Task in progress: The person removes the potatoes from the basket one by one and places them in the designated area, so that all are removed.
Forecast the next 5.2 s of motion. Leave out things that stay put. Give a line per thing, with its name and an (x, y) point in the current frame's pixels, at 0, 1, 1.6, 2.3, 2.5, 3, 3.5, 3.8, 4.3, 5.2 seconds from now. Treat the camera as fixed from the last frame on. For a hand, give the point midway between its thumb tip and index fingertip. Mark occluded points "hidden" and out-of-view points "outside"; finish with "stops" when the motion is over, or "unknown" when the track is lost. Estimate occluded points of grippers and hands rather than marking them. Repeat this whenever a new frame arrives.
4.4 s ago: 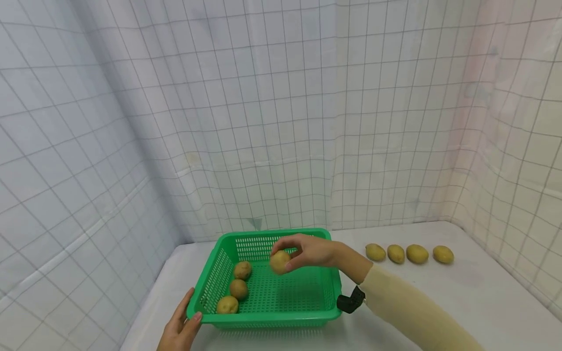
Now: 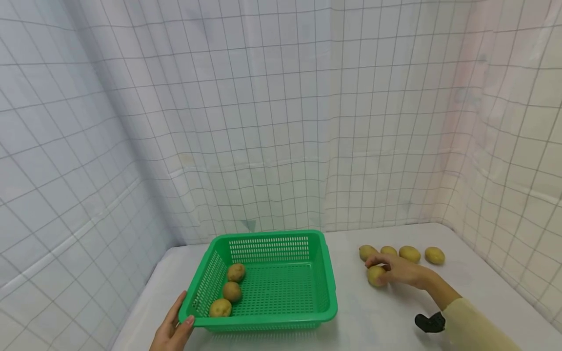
right hand: (361, 272) (364, 266) (358, 260) (341, 255) (337, 253) (319, 249) (309, 251) (303, 254) (291, 257) (267, 261)

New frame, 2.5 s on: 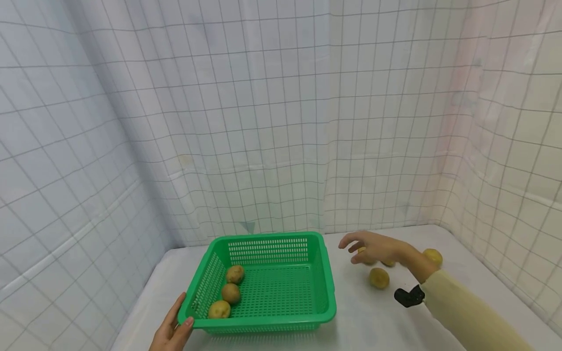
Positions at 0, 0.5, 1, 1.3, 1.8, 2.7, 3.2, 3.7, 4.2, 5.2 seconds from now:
right hand: (335, 255) (318, 250) (308, 253) (301, 255) (290, 259) (267, 262) (247, 267) (235, 268) (227, 272) (232, 279)

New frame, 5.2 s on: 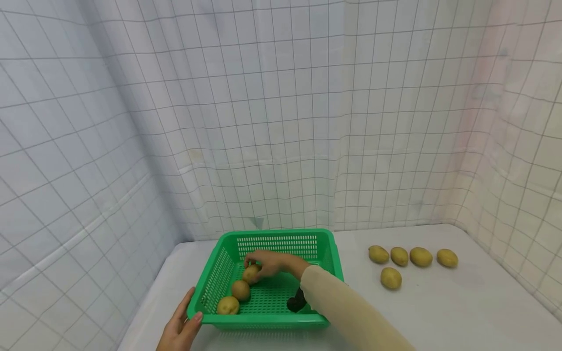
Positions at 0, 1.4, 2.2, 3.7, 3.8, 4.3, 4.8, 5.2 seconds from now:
blemished yellow potato: (251, 274) (257, 258) (281, 254) (316, 246) (319, 246) (338, 242) (360, 249) (377, 254)
right hand: (240, 275) (246, 257) (269, 250) (305, 244) (308, 243) (326, 241) (349, 247) (365, 252)

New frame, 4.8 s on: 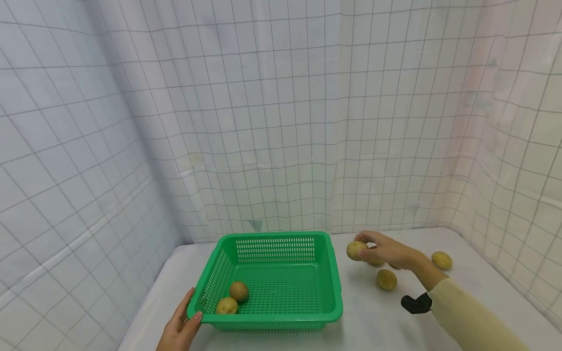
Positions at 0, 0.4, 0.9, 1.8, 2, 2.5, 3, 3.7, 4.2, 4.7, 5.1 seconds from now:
blemished yellow potato: (357, 251) (373, 255) (383, 260) (406, 268) (411, 276) stops
right hand: (346, 249) (361, 253) (371, 258) (395, 266) (398, 271) (396, 278) (399, 275) (401, 268) (394, 263) (384, 261) (375, 263)

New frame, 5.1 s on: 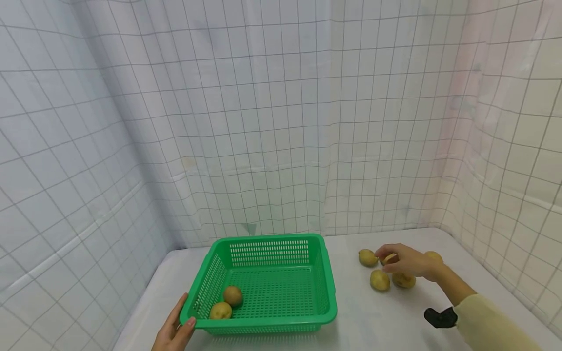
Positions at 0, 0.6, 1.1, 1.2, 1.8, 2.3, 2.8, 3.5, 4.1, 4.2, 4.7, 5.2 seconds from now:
right hand: (368, 263) (355, 263) (346, 261) (343, 260) (326, 253) (310, 256) (305, 254) (283, 259) (262, 265) (259, 266) (244, 274) (232, 284)

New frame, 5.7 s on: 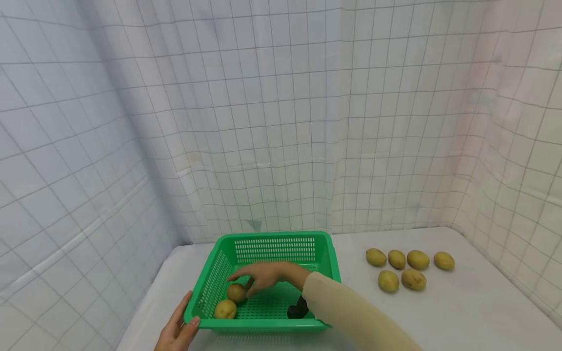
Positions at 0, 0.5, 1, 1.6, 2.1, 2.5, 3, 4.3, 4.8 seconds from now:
round brownish potato: (237, 293) (244, 299) (244, 290) (236, 284) (237, 276) (257, 264) (273, 259) (318, 254) (328, 252)
right hand: (228, 290) (233, 300) (231, 291) (225, 283) (227, 275) (244, 264) (260, 258) (304, 252) (315, 251)

